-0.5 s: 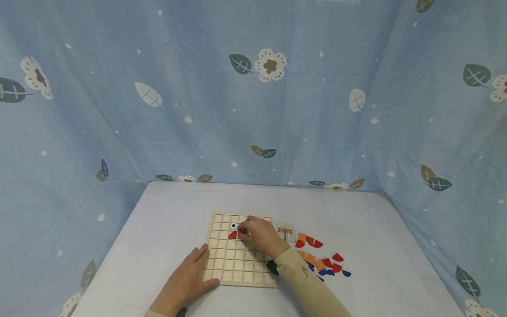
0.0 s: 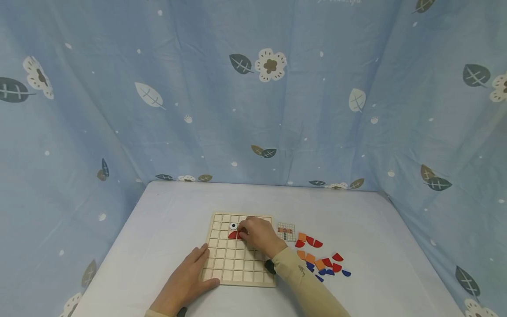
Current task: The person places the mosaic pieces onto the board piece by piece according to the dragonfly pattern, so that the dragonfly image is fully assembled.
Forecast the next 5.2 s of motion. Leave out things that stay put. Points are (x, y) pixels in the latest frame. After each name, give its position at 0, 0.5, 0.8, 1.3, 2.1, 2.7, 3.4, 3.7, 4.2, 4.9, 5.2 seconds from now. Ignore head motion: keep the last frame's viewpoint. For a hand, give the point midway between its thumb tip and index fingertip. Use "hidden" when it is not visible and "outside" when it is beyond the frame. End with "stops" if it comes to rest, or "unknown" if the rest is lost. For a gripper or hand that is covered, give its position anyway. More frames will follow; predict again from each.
red quarter-circle mosaic piece: (310, 240) (310, 240) (310, 240) (310, 240) (310, 240) (310, 240) (310, 240) (310, 240) (310, 239) (312, 234) (301, 232)
right hand: (236, 236) (236, 236) (236, 237) (236, 237) (246, 231) (282, 231) (309, 241) (312, 243) (308, 244) (309, 240) (299, 238)

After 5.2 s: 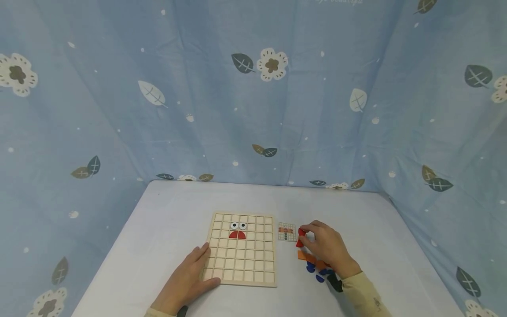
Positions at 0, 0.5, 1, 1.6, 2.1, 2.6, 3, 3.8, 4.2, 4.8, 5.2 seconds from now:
red quarter-circle mosaic piece: (302, 232) (272, 231) (252, 231) (234, 240) stops
right hand: (300, 238) (270, 236) (250, 235) (230, 244) (227, 246) (227, 246) (227, 245) (228, 244) (237, 238) (264, 238) (283, 237)

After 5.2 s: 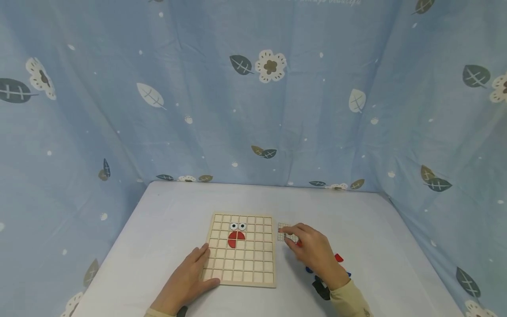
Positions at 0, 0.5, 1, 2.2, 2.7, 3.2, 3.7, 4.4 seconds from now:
right hand: (283, 238) (308, 236) (318, 240) (314, 251) (313, 251) (313, 251) (312, 253) (312, 255)

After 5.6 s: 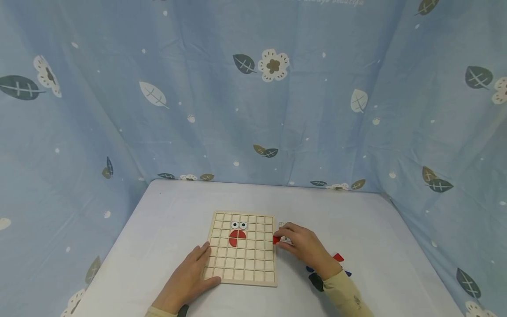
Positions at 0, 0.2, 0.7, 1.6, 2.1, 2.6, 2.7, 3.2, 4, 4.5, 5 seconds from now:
red quarter-circle mosaic piece: (276, 240) (268, 239) (250, 234) (242, 240) stops
right hand: (274, 244) (266, 244) (247, 239) (238, 246) (238, 247) (238, 247) (238, 247) (238, 247) (241, 245) (239, 245) (247, 239)

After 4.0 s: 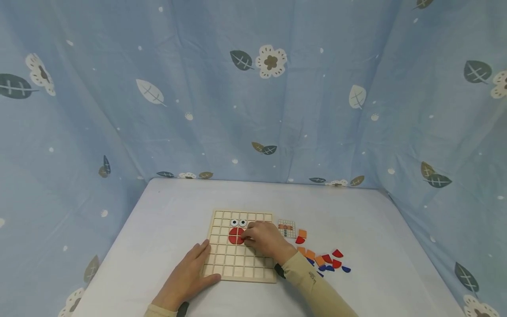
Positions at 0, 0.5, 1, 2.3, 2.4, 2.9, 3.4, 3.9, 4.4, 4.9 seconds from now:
orange square mosaic piece: (302, 233) (302, 233) (302, 233) (302, 234) (302, 234) (303, 233) (303, 233) (306, 229) (291, 225) (274, 223)
right hand: (241, 243) (239, 243) (246, 237) (302, 238) (302, 238) (303, 237) (304, 237) (305, 233) (290, 229) (274, 227)

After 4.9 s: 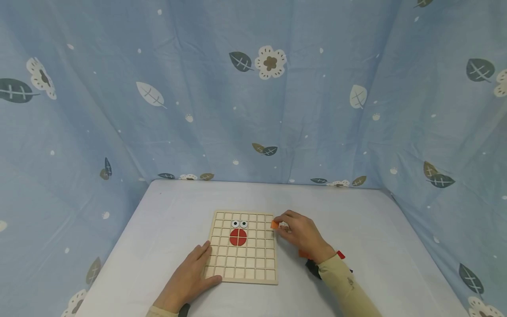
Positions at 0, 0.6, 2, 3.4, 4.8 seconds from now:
orange square mosaic piece: (275, 225) (259, 228) (251, 233) stops
right hand: (274, 229) (257, 232) (250, 238) (288, 233) (300, 257)

